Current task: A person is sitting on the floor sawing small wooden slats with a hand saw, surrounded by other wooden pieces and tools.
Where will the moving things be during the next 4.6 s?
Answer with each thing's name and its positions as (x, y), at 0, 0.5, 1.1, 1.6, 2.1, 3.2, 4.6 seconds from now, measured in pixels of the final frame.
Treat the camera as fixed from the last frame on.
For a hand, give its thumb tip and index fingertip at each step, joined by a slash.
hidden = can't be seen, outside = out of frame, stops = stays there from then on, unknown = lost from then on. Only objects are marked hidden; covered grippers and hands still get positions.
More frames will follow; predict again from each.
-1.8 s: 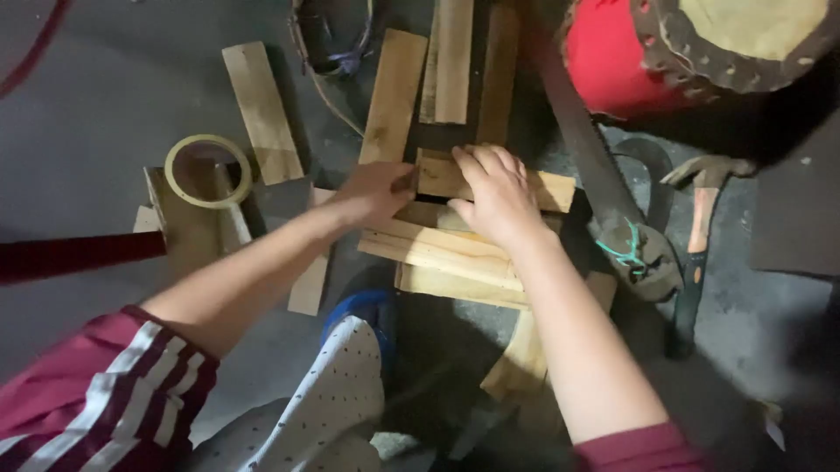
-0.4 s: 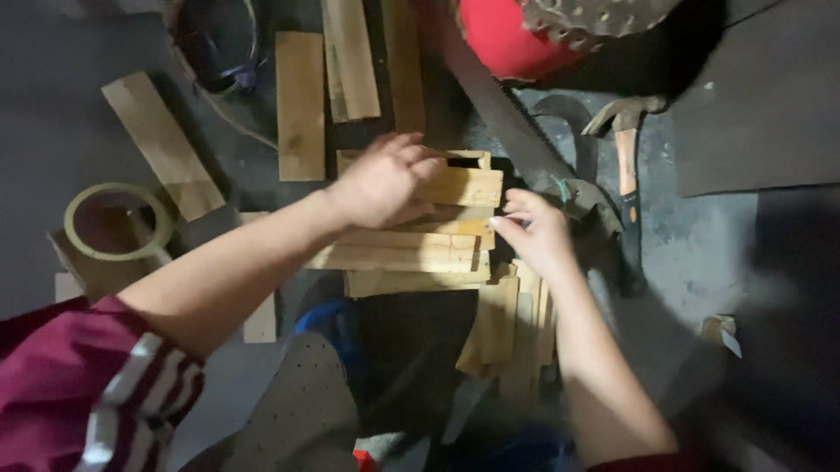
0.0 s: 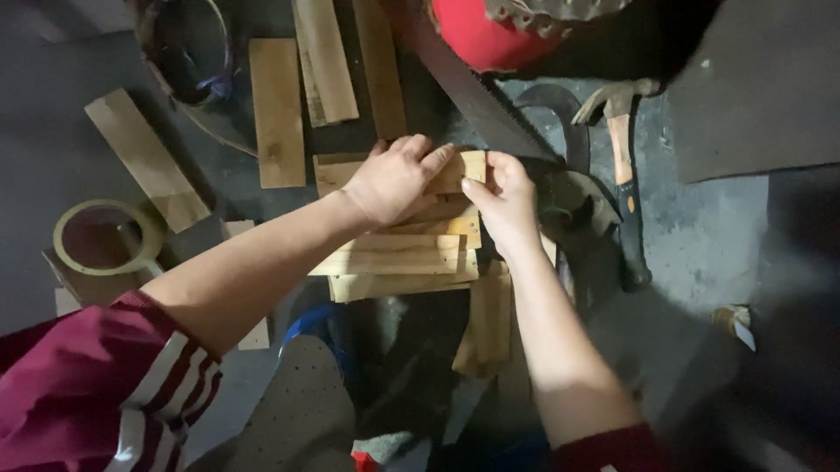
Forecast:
yellow-stained wooden slat: (400, 173) (389, 173) (391, 163) (393, 163) (385, 192) (388, 199) (369, 171)
left hand: (431, 203)/(447, 150) (415, 197)/(429, 145) (404, 176)/(448, 132) (417, 197)/(437, 122) (412, 182)/(402, 181) (407, 188)/(400, 187) (433, 159)/(392, 151)
right hand: (458, 183)/(484, 156) (455, 181)/(474, 162) (440, 206)/(462, 168) (422, 199)/(466, 154) (459, 166)/(435, 196) (456, 201)/(406, 207) (412, 193)/(451, 166)

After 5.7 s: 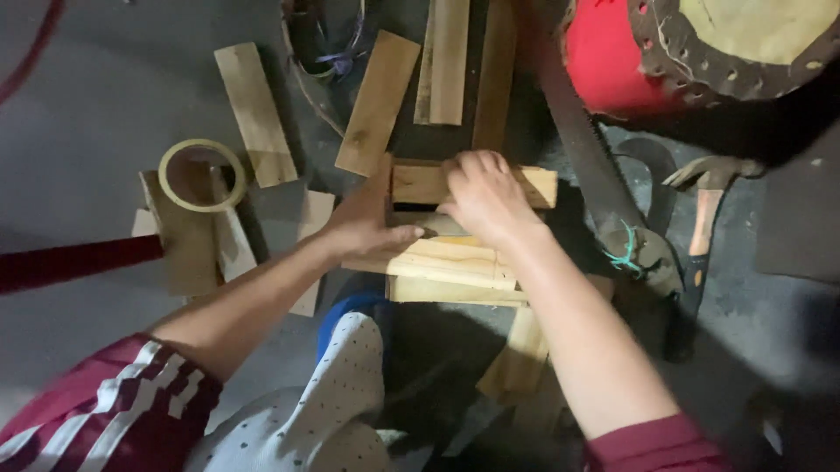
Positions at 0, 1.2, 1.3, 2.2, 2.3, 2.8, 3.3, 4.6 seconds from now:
yellow-stained wooden slat: (474, 185) (481, 194) (484, 204) (502, 193) (501, 193) (472, 190) (473, 188) (465, 193)
claw hammer: (700, 245) (700, 245) (700, 245) (700, 245) (700, 245) (700, 245) (696, 255) (575, 296)
left hand: (432, 232)/(393, 151) (430, 209)/(441, 150) (447, 220)/(467, 160) (520, 210)/(555, 187) (521, 210)/(545, 193) (500, 219)/(529, 189) (503, 218)/(534, 194) (499, 212)/(520, 196)
right hand: (444, 210)/(449, 170) (446, 221)/(448, 170) (462, 221)/(473, 164) (549, 239)/(553, 217) (553, 237)/(555, 215) (556, 230)/(555, 208) (678, 272)/(700, 270) (568, 315)/(574, 314)

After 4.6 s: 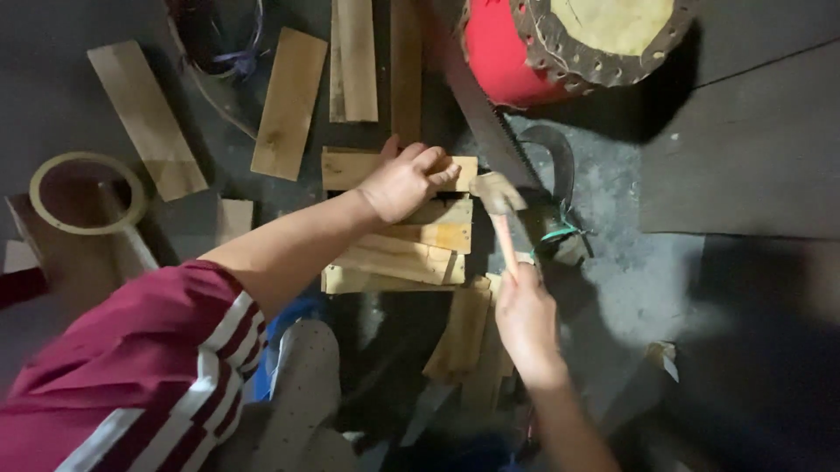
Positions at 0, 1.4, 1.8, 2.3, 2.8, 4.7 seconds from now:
yellow-stained wooden slat: (400, 172) (410, 170) (424, 160) (417, 159) (419, 155) (415, 161)
claw hammer: (511, 260) (549, 275) (562, 300) (559, 305) hidden (548, 271)
left hand: (435, 188)/(453, 172) (398, 189)/(407, 143) (397, 186)/(409, 142) (407, 165)/(401, 151) (403, 161)/(392, 147) (414, 172)/(449, 162)
right hand: (506, 277)/(512, 276) (539, 280)/(556, 278) (549, 304)/(562, 309) (558, 301)/(581, 305) (497, 162)/(492, 166) (540, 281)/(544, 272)

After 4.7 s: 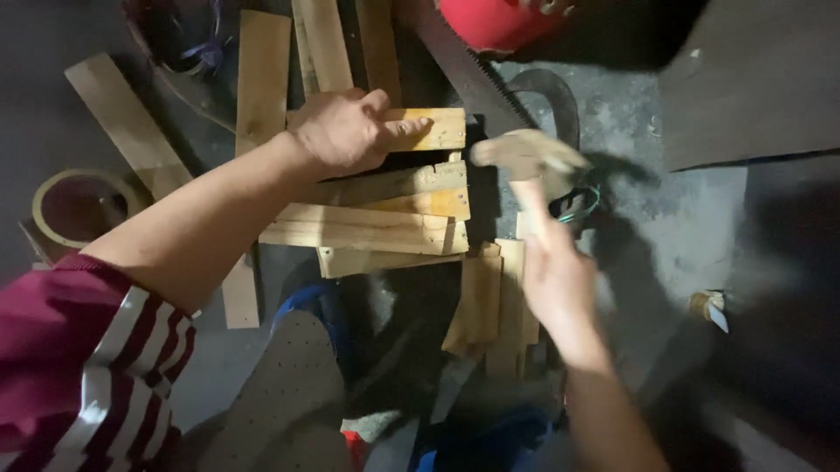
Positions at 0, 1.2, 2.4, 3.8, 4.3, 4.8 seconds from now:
yellow-stained wooden slat: (381, 131) (378, 136) (378, 138) (372, 137) (324, 149) (367, 232)
pale wood-grain slat: (354, 228) (354, 228) (354, 228) (354, 228) (378, 221) (378, 155)
small slatted wooden crate: (390, 201) (390, 201) (390, 201) (390, 201) (379, 176) (347, 172)
claw hammer: (545, 229) (525, 208) (511, 202) (525, 296) stops
left hand: (384, 144)/(420, 127) (389, 157)/(421, 131) (390, 169)/(415, 138) (296, 126)/(300, 96) (307, 199)/(292, 180) (407, 288)/(401, 258)
right hand: (537, 241)/(542, 231) (509, 216)/(520, 218) (498, 215)/(506, 220) (461, 273)/(459, 269) (413, 193)/(453, 178) (361, 154)/(349, 122)

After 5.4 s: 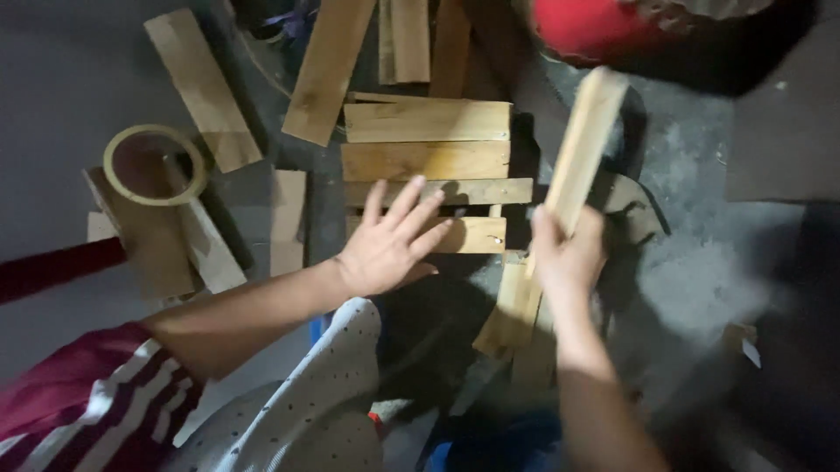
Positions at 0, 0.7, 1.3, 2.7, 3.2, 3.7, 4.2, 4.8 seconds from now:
yellow-stained wooden slat: (427, 235) (409, 222) (438, 174) (397, 238) (404, 240) (391, 238) stops
pale wood-grain slat: (575, 170) (515, 255) stops
small slatted wooden crate: (428, 176) (428, 176) (449, 163) (401, 181) stops
left hand: (429, 268)/(449, 220) (451, 245)/(482, 205) (472, 203)/(497, 155) (442, 262)/(464, 214) (460, 269)/(461, 223) (441, 265)/(459, 217) stops
right hand: (531, 214)/(569, 207) (466, 250)/(495, 225) (491, 209)/(501, 191) (481, 265)/(481, 250) (478, 273)/(480, 255) (467, 253)/(469, 249) (463, 252)/(471, 258) (467, 252)/(470, 250)

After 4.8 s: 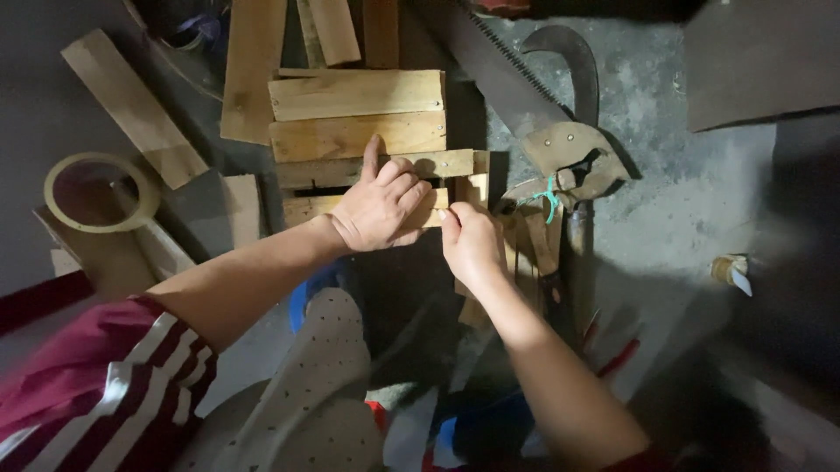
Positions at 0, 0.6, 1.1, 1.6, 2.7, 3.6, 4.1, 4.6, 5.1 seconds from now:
yellow-stained wooden slat: (366, 210) (362, 207) (361, 207) (364, 205) (397, 209) stops
small slatted wooden crate: (361, 151) (361, 151) (361, 151) (361, 151) (384, 157) (390, 150) stops
claw hammer: (545, 266) (545, 266) (545, 266) (545, 266) (545, 266) (547, 248) (566, 264) (525, 284) (533, 268)
left hand: (422, 227)/(426, 184) (411, 228)/(427, 185) (408, 239)/(433, 186) (412, 227)/(433, 183) (337, 158)/(294, 109) (403, 224)/(444, 199) (404, 223)/(442, 197) stops
right hand: (441, 212)/(446, 210) (438, 214)/(442, 214) (438, 225)/(444, 214) (436, 219)/(450, 207) (450, 209)/(463, 208) (526, 244)/(551, 227) (542, 249)/(547, 241) (503, 265)/(513, 262) (510, 254)/(518, 249)

